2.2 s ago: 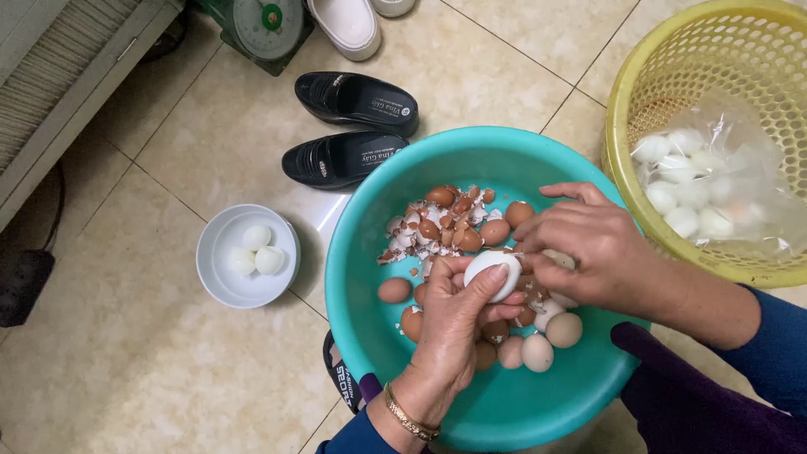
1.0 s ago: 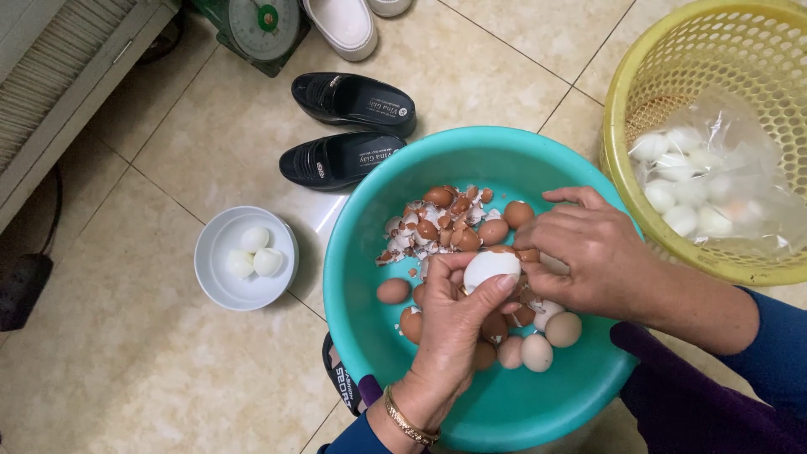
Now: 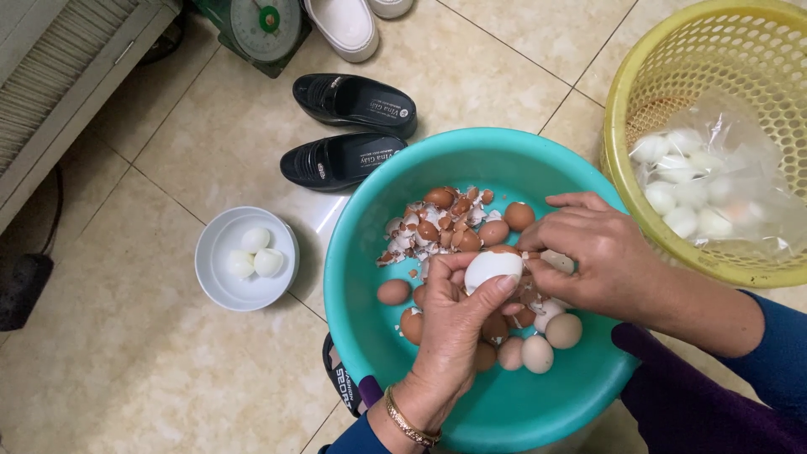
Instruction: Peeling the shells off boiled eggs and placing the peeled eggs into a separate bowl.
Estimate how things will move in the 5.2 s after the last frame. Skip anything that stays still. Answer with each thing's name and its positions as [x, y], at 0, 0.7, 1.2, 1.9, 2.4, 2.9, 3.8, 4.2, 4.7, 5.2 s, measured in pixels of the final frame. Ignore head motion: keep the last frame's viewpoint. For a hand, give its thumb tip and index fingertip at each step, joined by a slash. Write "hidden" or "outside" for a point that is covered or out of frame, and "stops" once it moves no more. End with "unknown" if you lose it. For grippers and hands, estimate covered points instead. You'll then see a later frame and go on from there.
white peeled boiled egg: [493, 271] [493, 278] [493, 282] [493, 281] [496, 281] [497, 278] [497, 280] [498, 281] stops
left hand: [503, 285]/[482, 262] [507, 291]/[486, 262] [515, 300]/[485, 266] [516, 301]/[484, 265] [513, 304]/[492, 263] [510, 301]/[491, 259] [521, 307]/[489, 263] stops
right hand: [533, 262]/[530, 256] [531, 264]/[525, 252] [532, 269]/[524, 264] [528, 262]/[532, 265] [542, 258]/[535, 255] [541, 265]/[533, 257] [538, 279]/[527, 261] [543, 273]/[528, 258] [549, 274]/[530, 256] [558, 279]/[533, 261]

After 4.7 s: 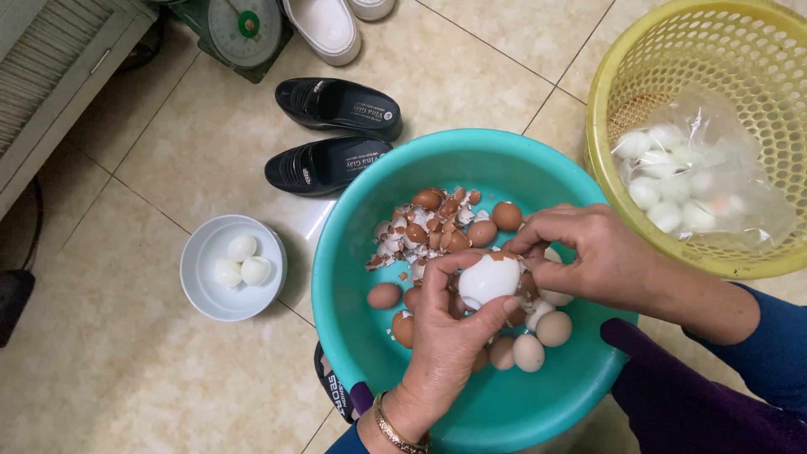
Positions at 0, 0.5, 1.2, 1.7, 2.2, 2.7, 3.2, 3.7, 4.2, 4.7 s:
white peeled boiled egg: [488, 280] [492, 282] [469, 279] [457, 274] [470, 272] [472, 276] [475, 280] [483, 299] [483, 286] [485, 288]
left hand: [510, 308]/[479, 263] [511, 309]/[482, 262] [443, 271]/[465, 256] [428, 261]/[471, 257] [439, 263]/[483, 256] [440, 266]/[482, 261] [444, 265]/[492, 260] [461, 291]/[484, 271] [485, 311]/[471, 261] [488, 313]/[473, 263]
right hand: [537, 271]/[517, 254] [545, 276]/[521, 259] [548, 265]/[542, 257] [542, 254]/[535, 230] [511, 274]/[506, 248] [518, 272]/[510, 252] [525, 276]/[513, 259] [545, 251]/[523, 214] [532, 290]/[532, 284] [533, 284]/[537, 283]

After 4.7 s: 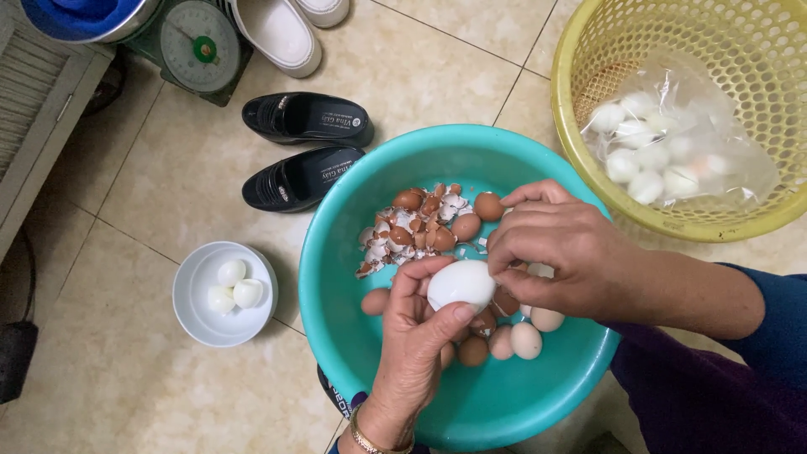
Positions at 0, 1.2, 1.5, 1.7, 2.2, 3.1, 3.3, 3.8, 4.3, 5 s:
white peeled boiled egg: [462, 286] [442, 277] [445, 280] [447, 280] [459, 295] [509, 300] [531, 256] [791, 110] hidden hidden
left hand: [466, 312]/[448, 263] [414, 263]/[439, 237] [421, 267]/[452, 239] [419, 266]/[452, 242] [466, 329]/[390, 222] [511, 322]/[496, 281] [516, 331]/[479, 252] [484, 322]/[450, 249] [448, 291]/[408, 224] [387, 281]/[329, 242]
right hand: [504, 278]/[506, 276] [506, 284]/[456, 172] [476, 311]/[432, 207] [474, 283]/[435, 206] [527, 250]/[478, 188] [523, 325]/[461, 228] [556, 277]/[507, 182] [767, 121]/outside [778, 127]/outside [513, 203]/[500, 188]

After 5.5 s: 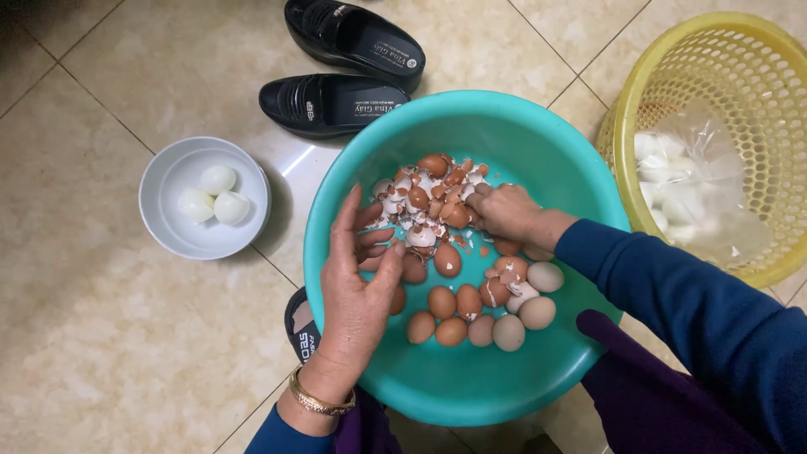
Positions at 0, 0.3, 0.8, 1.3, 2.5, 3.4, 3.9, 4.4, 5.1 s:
brown boiled egg: [412, 266] [412, 266] [412, 266] [411, 266] [558, 227] [666, 218] outside [803, 274] [806, 289]
left hand: [398, 248]/[352, 187] [396, 247]/[351, 186] [384, 238]/[338, 183] [370, 235]/[324, 184] [488, 214]/[488, 207] [527, 221]/[508, 184] [554, 247]/[547, 207] [555, 258]/[540, 198] [542, 247]/[538, 209]
right hand: [478, 226]/[475, 206] [476, 204]/[472, 182] [467, 274]/[462, 247] [430, 279]/[420, 256] [513, 231]/[492, 183] [557, 221]/[542, 164] [606, 253]/[577, 202] [607, 235]/[557, 164] [595, 270]/[561, 209]

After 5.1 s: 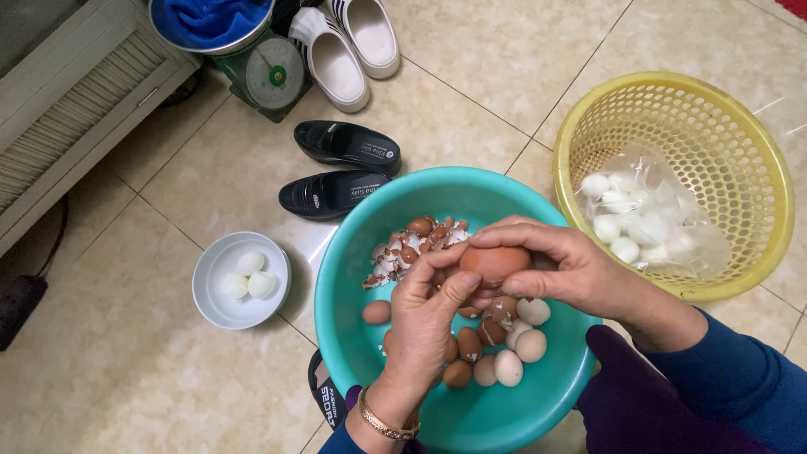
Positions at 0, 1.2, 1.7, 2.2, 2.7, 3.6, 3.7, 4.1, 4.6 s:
right hand: [510, 291]/[479, 248] [507, 292]/[487, 251] [511, 289]/[483, 248] [510, 288]/[485, 256] [512, 292]/[483, 231] [509, 302]/[482, 243] [510, 302]/[483, 242] [504, 314]/[475, 239] [503, 291]/[478, 247]

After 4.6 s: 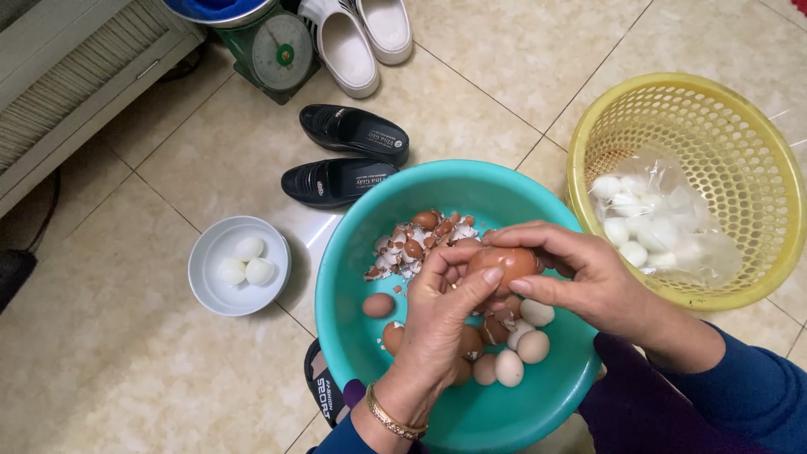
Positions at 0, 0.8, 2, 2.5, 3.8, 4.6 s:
brown boiled egg: [503, 269] [507, 265] [488, 272] [495, 276] [484, 280] [486, 283]
left hand: [491, 276]/[487, 254] [489, 280]/[476, 237] [491, 299]/[474, 253] [502, 311]/[478, 261] [467, 288]/[468, 260] [476, 297]/[468, 268]
right hand: [521, 290]/[497, 244] [525, 292]/[512, 227] [535, 276]/[533, 269] [541, 279]/[538, 270] [530, 274]/[525, 260] [527, 270]/[531, 262]

